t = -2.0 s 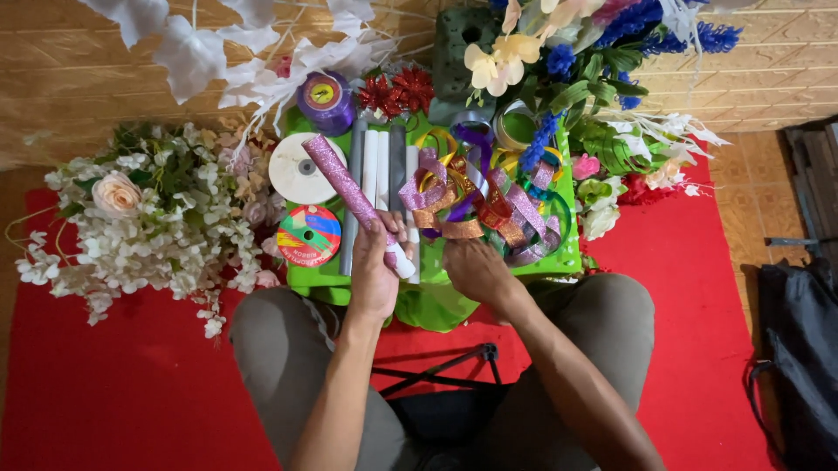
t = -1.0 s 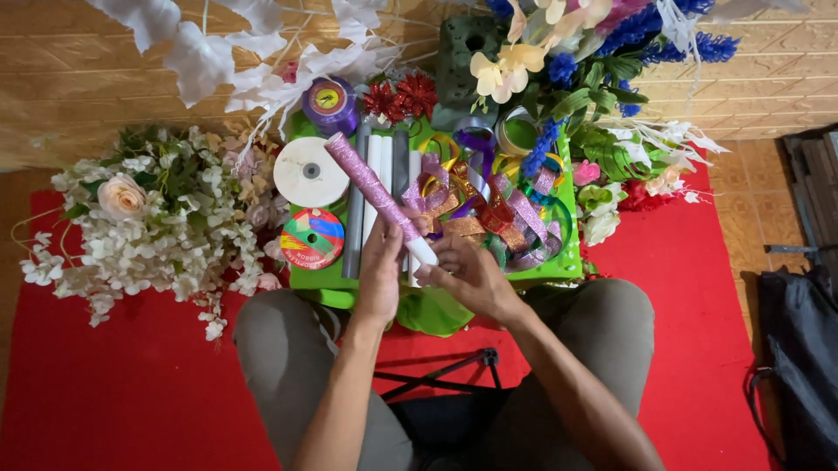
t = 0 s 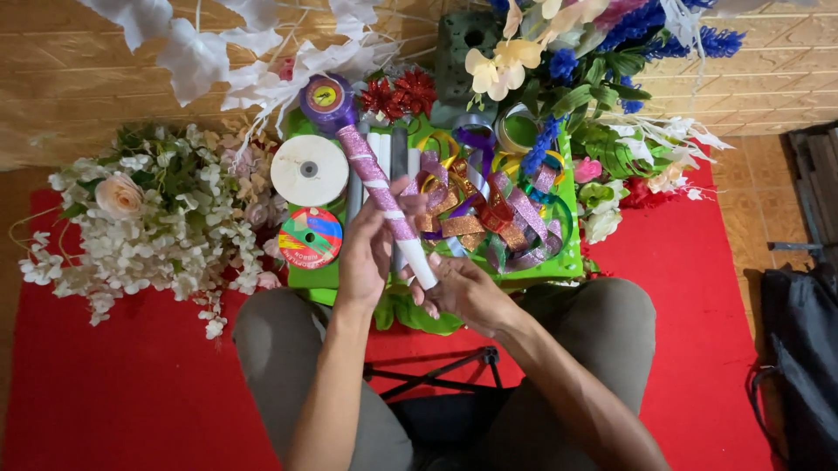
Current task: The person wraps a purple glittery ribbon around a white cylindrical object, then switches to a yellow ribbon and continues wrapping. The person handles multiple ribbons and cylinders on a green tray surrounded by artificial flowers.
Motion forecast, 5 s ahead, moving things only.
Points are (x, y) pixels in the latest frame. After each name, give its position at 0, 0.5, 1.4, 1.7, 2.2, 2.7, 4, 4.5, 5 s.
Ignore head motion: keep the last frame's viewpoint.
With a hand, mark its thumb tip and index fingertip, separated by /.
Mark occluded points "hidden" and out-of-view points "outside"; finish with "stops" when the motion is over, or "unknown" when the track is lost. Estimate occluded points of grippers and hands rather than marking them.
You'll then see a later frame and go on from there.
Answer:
white plastic tube: (388, 207) (395, 204) (401, 207) (412, 205) (402, 209) (437, 212) (416, 281) (411, 247) (390, 238)
pink-purple glitter ribbon: (377, 187) (389, 192) (393, 187) (415, 181) (405, 196) (429, 198) (463, 274) (460, 277) (456, 273)
left hand: (381, 215)/(405, 181) (387, 201)/(414, 183) (421, 221)/(414, 221) (426, 225)/(414, 189) (413, 221)/(421, 206) (443, 246)/(421, 232) (421, 268)/(434, 262) (416, 256)/(429, 247) (419, 240)/(415, 242)
right hand: (432, 252)/(410, 284) (438, 251)/(414, 282) (444, 244)/(423, 257) (450, 237)/(421, 264) (424, 265)/(402, 268) (436, 239)/(441, 199) (461, 251)/(446, 207) (462, 241)/(460, 236) (459, 239)/(452, 242)

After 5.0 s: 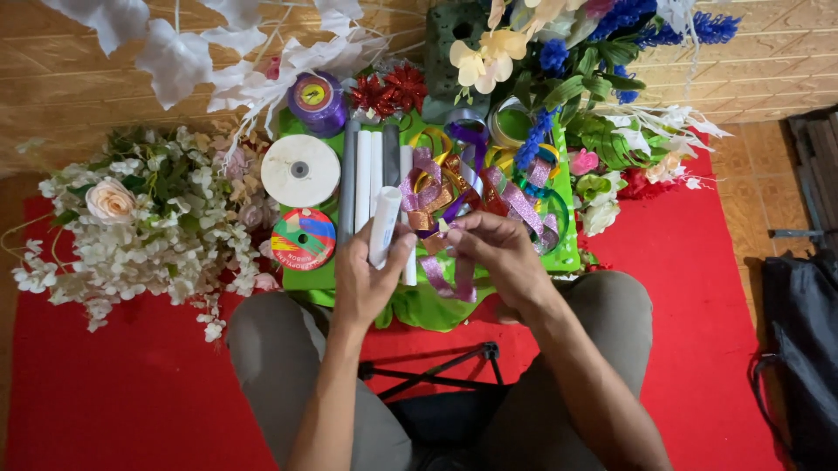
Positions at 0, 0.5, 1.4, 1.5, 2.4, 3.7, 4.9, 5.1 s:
white plastic tube: (381, 238) (398, 247) (392, 253) (388, 252) (304, 259) (367, 210) (360, 209) (357, 211)
pink-purple glitter ribbon: (449, 272) (429, 274) (422, 276) (422, 274) (361, 299) (425, 184) stops
yellow tape roll: (512, 123) (512, 123) (512, 123) (512, 123) (512, 123) (512, 123) (514, 122) (501, 163)
left hand: (411, 239)/(407, 242) (431, 243)/(425, 256) (418, 246)/(422, 259) (416, 241)/(417, 253) (336, 253)/(350, 254) (376, 202)/(356, 183) (383, 199)/(346, 166) (404, 195)/(377, 166)
right hand: (451, 237)/(444, 241) (441, 238)/(436, 227) (439, 241)/(437, 236) (450, 233)/(446, 232) (444, 264)/(440, 260) (445, 190)/(427, 148) (539, 142)/(542, 148) (518, 186)/(516, 178)

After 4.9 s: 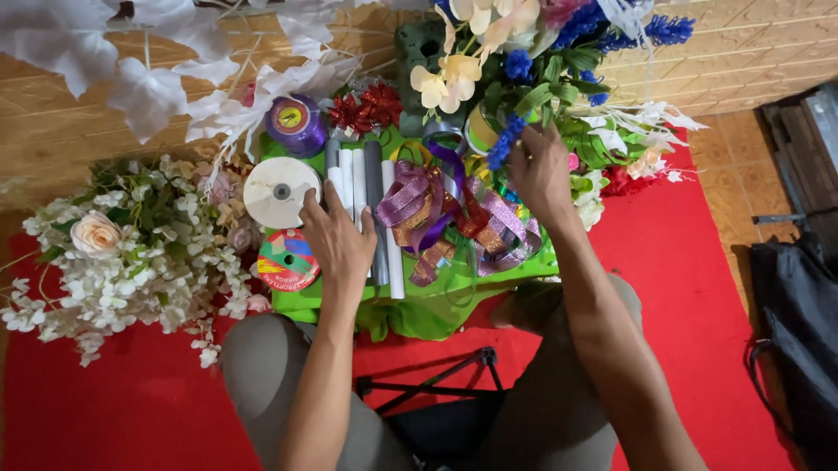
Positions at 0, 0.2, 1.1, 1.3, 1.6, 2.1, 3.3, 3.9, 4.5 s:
yellow tape roll: (490, 131) (478, 173) (425, 267) (434, 279) (436, 290) (420, 262) (424, 248) (404, 242) (412, 248)
left hand: (367, 214)/(327, 184) (385, 210)/(357, 184) (430, 303)/(402, 231) (420, 301)/(429, 270) (454, 328)/(452, 274) (454, 311)/(432, 225) (451, 278)/(440, 275) (441, 267)/(429, 283) (442, 267)/(434, 286)
right hand: (516, 148)/(519, 155) (496, 194)/(494, 186) (454, 270)/(449, 274) (475, 272)/(463, 271) (476, 253)/(440, 255) (451, 259)/(447, 278) (450, 241)/(450, 228) (435, 252)/(434, 243) (442, 247)/(440, 245)

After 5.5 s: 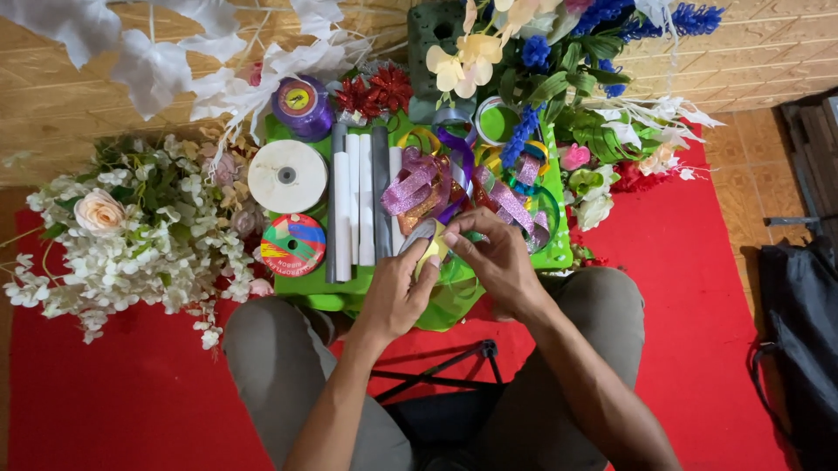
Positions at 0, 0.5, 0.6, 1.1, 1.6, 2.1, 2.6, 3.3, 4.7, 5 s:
yellow tape roll: (423, 247) (424, 251) (422, 250) (424, 251) (360, 224) stops
left hand: (436, 260)/(440, 272) (433, 259)/(433, 245) (434, 258)/(429, 235) (432, 255)/(437, 230) (371, 233)/(370, 212) (363, 235)/(364, 213) stops
right hand: (448, 236)/(445, 235) (445, 236)/(443, 234) (444, 235)/(442, 232) (443, 232)/(441, 231) (506, 204)/(502, 194) (564, 194)/(558, 185) (581, 211)/(571, 202) (562, 150)/(562, 150) (565, 138)/(562, 136) (559, 138)/(560, 133)

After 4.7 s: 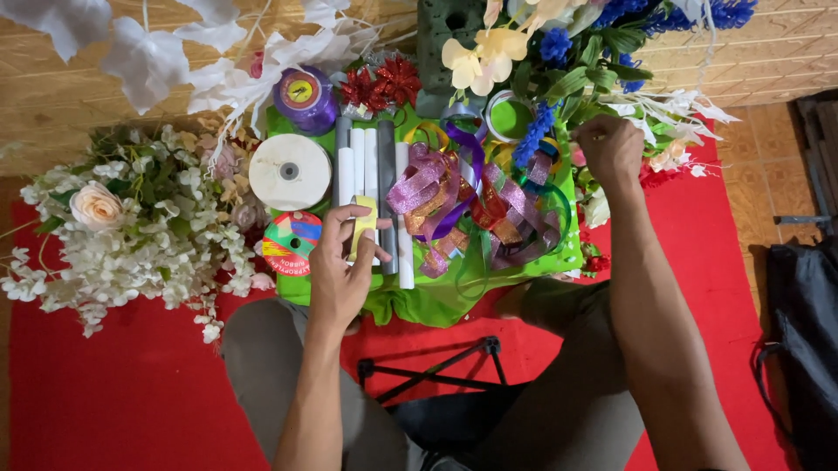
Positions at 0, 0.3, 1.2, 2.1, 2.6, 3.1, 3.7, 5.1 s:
left hand: (367, 236)/(369, 213) (370, 236)/(371, 214) (371, 235)/(372, 214) (373, 238)/(374, 217) (372, 238)/(375, 216) (371, 237)/(374, 216) (372, 237)/(375, 216) (382, 243)/(387, 222)
right hand: (577, 133)/(574, 131) (571, 133)/(572, 127) (581, 120)/(576, 123) (571, 127)/(573, 123) (576, 121)/(578, 119) (580, 121)/(582, 118) (577, 122)/(576, 116) (446, 263)/(445, 261)

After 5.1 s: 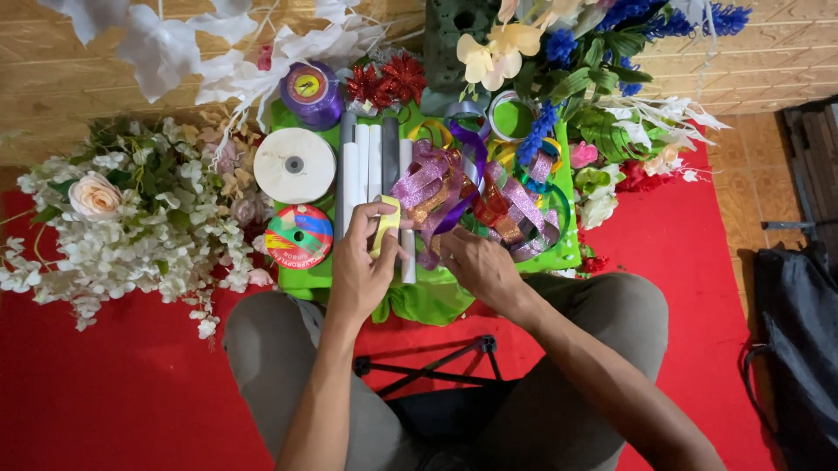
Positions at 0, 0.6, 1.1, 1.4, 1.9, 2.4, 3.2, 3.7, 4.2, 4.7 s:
right hand: (448, 259)/(447, 258) (585, 247)/(579, 239) (579, 253)/(576, 251) (579, 246)/(575, 239) (585, 239)/(583, 242) (580, 230)/(573, 230) (584, 229)/(583, 230) (592, 230)/(588, 237) (609, 232)/(604, 238) (477, 273)/(465, 266)

